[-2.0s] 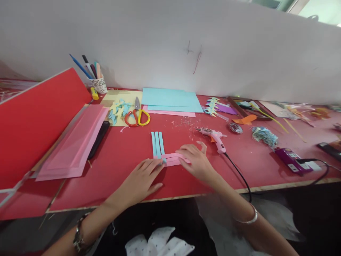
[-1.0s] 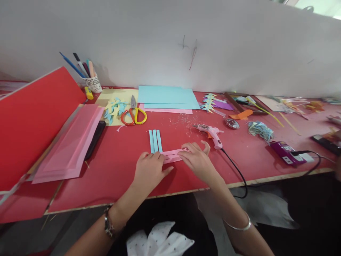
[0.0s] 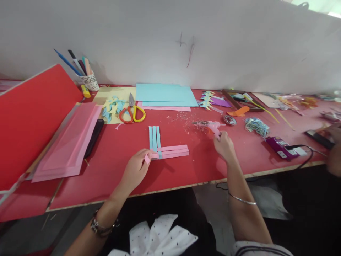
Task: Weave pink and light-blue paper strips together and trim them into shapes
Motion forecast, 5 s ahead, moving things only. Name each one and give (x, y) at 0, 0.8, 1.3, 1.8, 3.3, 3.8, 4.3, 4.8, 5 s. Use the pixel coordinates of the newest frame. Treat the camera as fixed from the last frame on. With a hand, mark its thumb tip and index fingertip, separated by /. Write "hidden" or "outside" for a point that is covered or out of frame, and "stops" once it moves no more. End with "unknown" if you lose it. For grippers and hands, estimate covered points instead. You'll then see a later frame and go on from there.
pink hot glue gun: (213, 127) (182, 148) (178, 150) (178, 151) (193, 151) (206, 151) (221, 137) (213, 135) (213, 135)
left hand: (150, 153)/(157, 159) (140, 150)/(147, 154) (140, 151)/(147, 154) (141, 151)/(148, 154) (141, 151)/(147, 154) (141, 151)/(147, 154) (142, 151)/(149, 154) (156, 157)/(157, 157) (158, 162)/(161, 157)
right hand: (216, 139)/(214, 136) (182, 159)/(189, 152) (180, 161)/(185, 152) (181, 161)/(184, 152) (199, 161)/(201, 155) (212, 162)/(212, 156) (220, 148)/(225, 143) (168, 152)/(168, 136) (170, 151)/(167, 141)

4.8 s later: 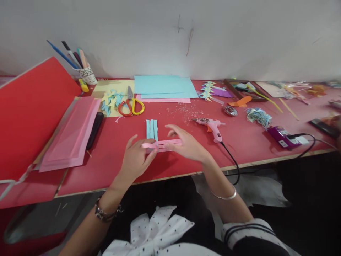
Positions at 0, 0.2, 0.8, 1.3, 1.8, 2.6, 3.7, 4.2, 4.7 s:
left hand: (155, 147)/(156, 147) (156, 152)/(160, 147) (154, 156)/(156, 152) (153, 156)/(155, 152) (152, 156)/(154, 151) (147, 156)/(150, 157) (148, 144)/(152, 139) (153, 147)/(155, 145) (161, 147)/(163, 141)
right hand: (167, 142)/(166, 127) (168, 141)/(166, 131) (186, 145)/(182, 145) (184, 145)/(180, 147) (187, 144)/(182, 146) (181, 154)/(180, 149) (179, 142)/(176, 140) (175, 140)/(174, 142) (176, 135)/(176, 141)

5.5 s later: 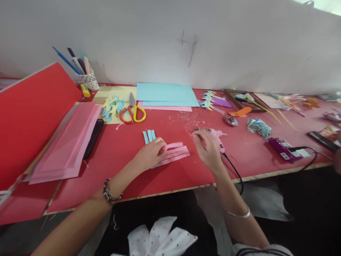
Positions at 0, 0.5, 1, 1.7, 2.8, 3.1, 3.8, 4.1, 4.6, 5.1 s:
pink hot glue gun: (216, 135) (215, 135) (202, 139) (181, 147) (186, 146) (194, 145) (207, 144) (210, 143) (211, 134) (211, 135)
woven pink and light-blue paper strips: (167, 151) (159, 154) stops
left hand: (164, 149)/(163, 154) (146, 151)/(150, 155) (143, 150)/(146, 156) (142, 151)/(145, 155) (142, 151)/(145, 156) (142, 151)/(145, 156) (141, 151)/(144, 155) (141, 151)/(144, 155) (143, 152)/(148, 156) (153, 160)/(156, 154)
right hand: (195, 136)/(192, 139) (215, 140)/(216, 140) (200, 150)/(205, 143) (181, 158)/(185, 148) (190, 155)/(191, 149) (198, 154)/(197, 148) (210, 154)/(210, 147) (213, 153)/(213, 146) (208, 138)/(212, 133) (160, 147)/(158, 144)

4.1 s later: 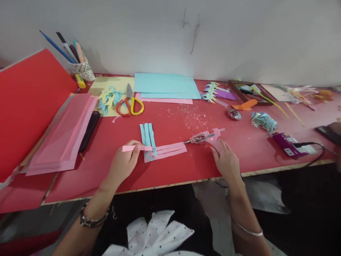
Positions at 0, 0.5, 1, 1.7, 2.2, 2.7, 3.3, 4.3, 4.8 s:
pink hot glue gun: (210, 138) (212, 128) stops
left hand: (138, 145)/(141, 149) (139, 146)/(146, 150) (149, 154)/(153, 148) (150, 153)/(152, 150) stops
right hand: (213, 148)/(214, 141) (208, 132)/(213, 127) (157, 141)/(155, 138) (184, 143)/(179, 143) (184, 144)/(178, 140) (186, 142)/(180, 140) (181, 148)/(180, 141) (155, 164)/(157, 149) (179, 152)/(177, 146)

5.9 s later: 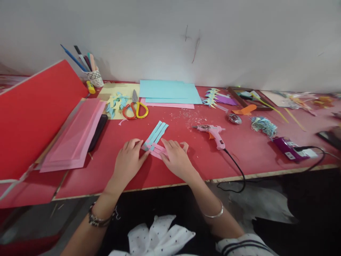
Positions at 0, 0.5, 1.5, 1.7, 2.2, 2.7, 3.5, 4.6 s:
woven pink and light-blue paper strips: (155, 144) (156, 153) (153, 128) (154, 128) (155, 130) (157, 130) (159, 136) (159, 139)
left hand: (147, 150)/(143, 143) (150, 154)/(153, 142) (152, 130)/(153, 123) (155, 140)/(154, 125) (156, 141)/(155, 125) (157, 145)/(155, 124) (158, 131)/(155, 120) (151, 135)/(159, 128)
right hand: (161, 153)/(160, 142) (168, 145)/(160, 142) (171, 122)/(165, 125) (158, 144)/(149, 143) (170, 155)/(166, 163) (168, 138)/(170, 142) (167, 130)/(163, 127) (167, 129)/(169, 133)

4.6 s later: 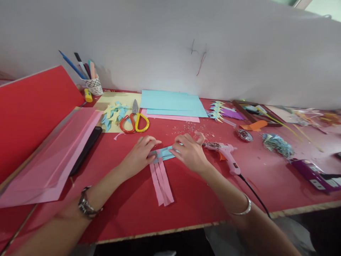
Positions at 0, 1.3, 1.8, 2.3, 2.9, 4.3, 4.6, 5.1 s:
pink hot glue gun: (225, 151) hidden (194, 131) (180, 140) (180, 140) (196, 134) (200, 133) (207, 133)
left hand: (152, 154)/(161, 145) (151, 142)/(150, 157) (149, 141)/(148, 156) (149, 142)/(146, 156) (149, 142)/(146, 157) (150, 142)/(150, 157) stops

